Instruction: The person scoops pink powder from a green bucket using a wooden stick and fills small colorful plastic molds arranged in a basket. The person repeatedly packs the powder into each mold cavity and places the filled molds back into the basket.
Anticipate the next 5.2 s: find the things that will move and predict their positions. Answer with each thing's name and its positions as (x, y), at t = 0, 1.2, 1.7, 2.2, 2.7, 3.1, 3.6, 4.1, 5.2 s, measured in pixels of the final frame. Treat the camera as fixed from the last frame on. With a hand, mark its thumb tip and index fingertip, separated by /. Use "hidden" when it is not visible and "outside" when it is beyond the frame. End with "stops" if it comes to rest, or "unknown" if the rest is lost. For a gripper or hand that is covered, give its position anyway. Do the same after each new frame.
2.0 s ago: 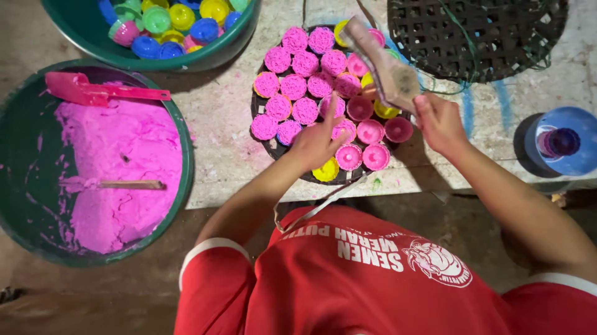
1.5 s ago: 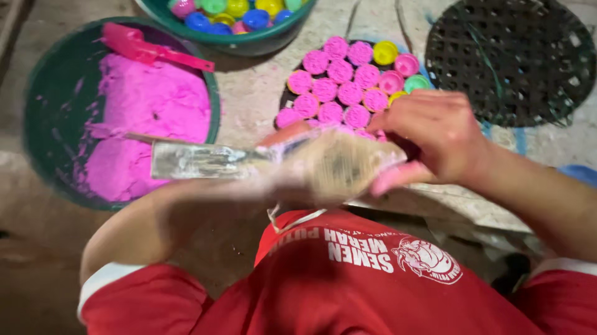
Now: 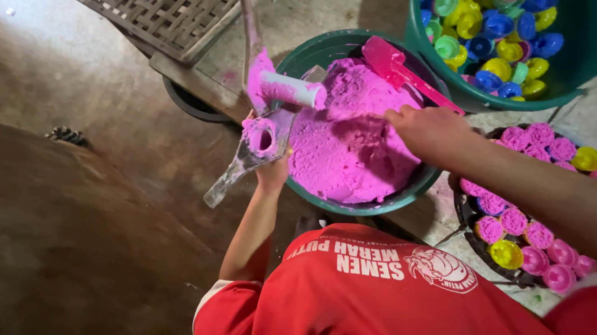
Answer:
wooden dough press with brass tube: (264, 121) (325, 135) (317, 125) (288, 96) (274, 81) (283, 86) (287, 84) (308, 129) (295, 122)
wooden-handled spatula knife: (375, 117) (413, 137) (405, 139) (334, 122) (333, 142) (332, 135) (355, 131) (401, 138) (396, 138)
left hand: (287, 136)/(270, 116) (332, 143)/(329, 111) (322, 136)/(318, 100) (306, 106)/(307, 97) (288, 91)/(281, 67) (294, 93)/(280, 71) (287, 92)/(284, 57) (318, 133)/(313, 105) (308, 138)/(298, 102)
right hand: (400, 141)/(389, 121) (390, 154)/(368, 137) (381, 147)/(366, 129) (370, 152)/(347, 118) (372, 165)/(357, 137) (358, 164)/(349, 139) (386, 153)/(374, 131) (367, 151)/(353, 133) (381, 156)/(372, 138)

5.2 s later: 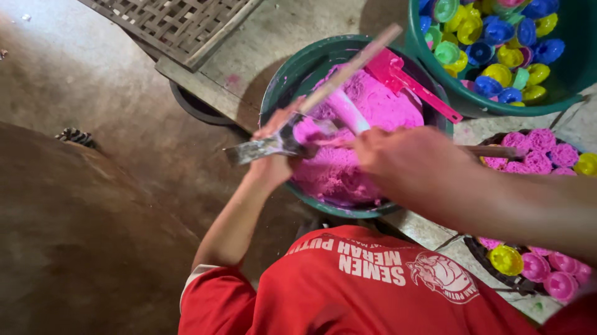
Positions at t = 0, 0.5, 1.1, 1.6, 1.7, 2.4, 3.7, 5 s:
wooden dough press with brass tube: (300, 128) (281, 112) (286, 92) (257, 73) (230, 77) (262, 103) (325, 100) outside
wooden-handled spatula knife: (401, 146) (388, 137) (345, 118) (339, 135) (376, 112) (381, 135) stops
left hand: (313, 145)/(303, 108) (292, 119)/(286, 101) (297, 107)/(281, 79) (279, 102)/(273, 85) (263, 101)/(263, 97) (286, 117)/(261, 89) (333, 140)/(340, 120) outside
right hand: (386, 165)/(377, 147) (395, 153)/(387, 137) (360, 142)/(353, 121) (363, 142)/(357, 122) (384, 148)/(375, 123) (335, 106)/(336, 102) outside outside

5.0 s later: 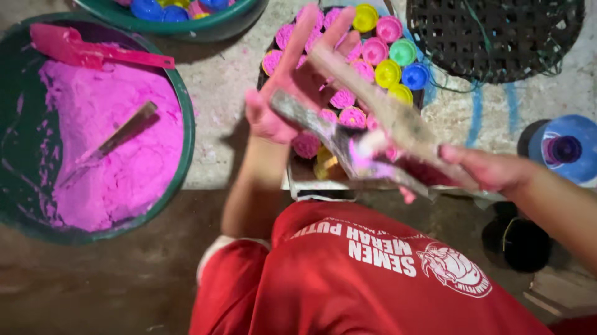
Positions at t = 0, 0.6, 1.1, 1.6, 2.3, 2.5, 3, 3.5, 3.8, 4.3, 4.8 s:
wooden dough press with brass tube: (378, 140) (377, 96) (381, 83) (406, 77) (357, 113) (346, 114) (339, 116) (340, 112) (348, 106) (357, 100) (394, 82)
left hand: (248, 102)/(310, 21) (302, 12)/(324, 12) outside (342, 89)/(338, 66) (268, 72)/(283, 61) (263, 80)/(275, 75) (258, 83)/(270, 77) (268, 70)/(276, 68) (274, 64)/(284, 60) (290, 66)/(311, 64) (320, 146)/(314, 121)
right hand: (445, 149)/(396, 165) (426, 114)/(401, 138) (427, 103)/(399, 126) (444, 99)/(408, 109) (400, 111)/(397, 151) (381, 116)/(387, 149) (366, 126)/(377, 148) (367, 120)/(374, 140) (376, 110)/(386, 135) (391, 108)/(383, 128) (428, 101)/(410, 127)

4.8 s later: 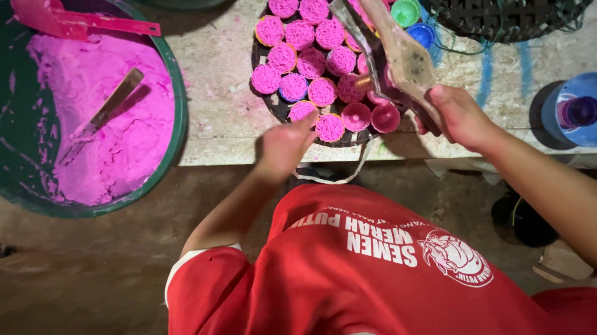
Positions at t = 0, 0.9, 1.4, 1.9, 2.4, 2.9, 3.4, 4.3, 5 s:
wooden dough press with brass tube: (399, 67) (368, 87) (370, 86) (369, 81) (377, 83) (410, 72) (362, 264) (129, 219) outside
left hand: (321, 136)/(315, 110) (299, 38)/(311, 55) (302, 36)/(313, 50) (298, 32)/(310, 46) (304, 37)/(329, 40) (317, 138)/(332, 103) (455, 258)/(417, 237) (122, 282)/(161, 248) outside
right hand: (435, 87)/(417, 115) (400, 93)/(411, 111) (404, 91)/(418, 115) (402, 89)/(415, 110) (409, 91)/(411, 110) (439, 95)/(433, 117) (444, 313)/(462, 208) (75, 146)/(51, 173) (100, 110)/(85, 108)

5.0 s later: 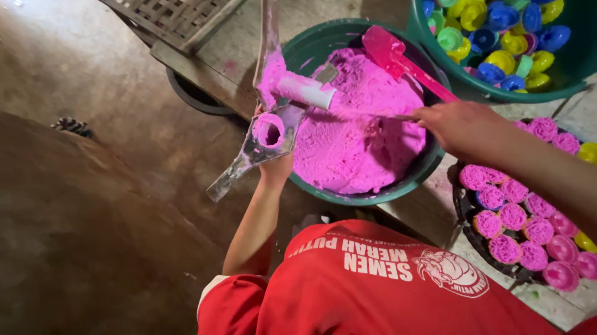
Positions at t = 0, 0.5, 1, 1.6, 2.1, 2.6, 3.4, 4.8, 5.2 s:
wooden dough press with brass tube: (271, 116) (276, 113) (292, 110) (309, 129) (301, 117) (317, 127) (270, 99) (487, 196) (559, 243)
wooden-handled spatula knife: (396, 116) (374, 181) (418, 173) (423, 147) (424, 142) (417, 133) (365, 115) (347, 108) (347, 108)
left hand: (292, 125)/(272, 103) (298, 124)/(276, 99) (308, 115)/(289, 87) (325, 142)/(319, 116) (308, 127)/(306, 100) (337, 139)/(328, 114) (295, 105)/(273, 77) (487, 232)/(505, 203) outside
right hand: (426, 126)/(407, 117) (391, 200)/(371, 171) (445, 190)/(430, 181) (403, 161)/(387, 145) (410, 155)/(396, 136) (376, 147)/(370, 136) (392, 134)/(369, 101) outside outside

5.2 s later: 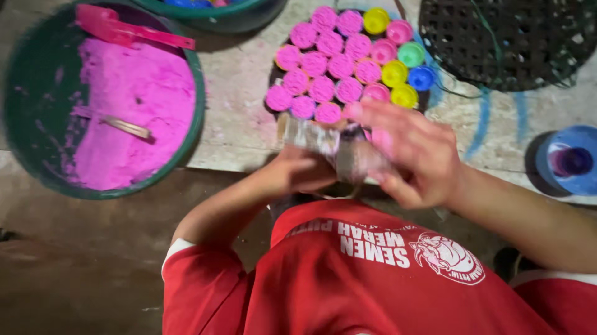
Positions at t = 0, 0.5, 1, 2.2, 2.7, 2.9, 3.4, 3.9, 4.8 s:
wooden dough press with brass tube: (343, 151) (467, 122) (502, 56) (502, 56) (502, 56) (506, 42) (387, 92) (352, 108) (333, 107)
round black woven tray with molds: (350, 86) (350, 86) (340, 104) (331, 110) (333, 88) stops
left hand: (341, 159)/(356, 126) (321, 124)/(308, 91) (279, 148)/(270, 138) (260, 85)/(256, 78) (258, 68)/(257, 60) (264, 70)/(260, 55) (252, 47)/(293, 28) (264, 64)/(272, 51) (252, 52)/(262, 53)
right hand: (370, 171)/(367, 128) (473, 188)/(459, 146) (482, 88)/(549, 68) (373, 170)/(377, 173) (463, 85)/(519, 53) (477, 80)/(541, 35) (429, 114)/(391, 107) (385, 106)/(372, 131) (353, 107)/(353, 135)

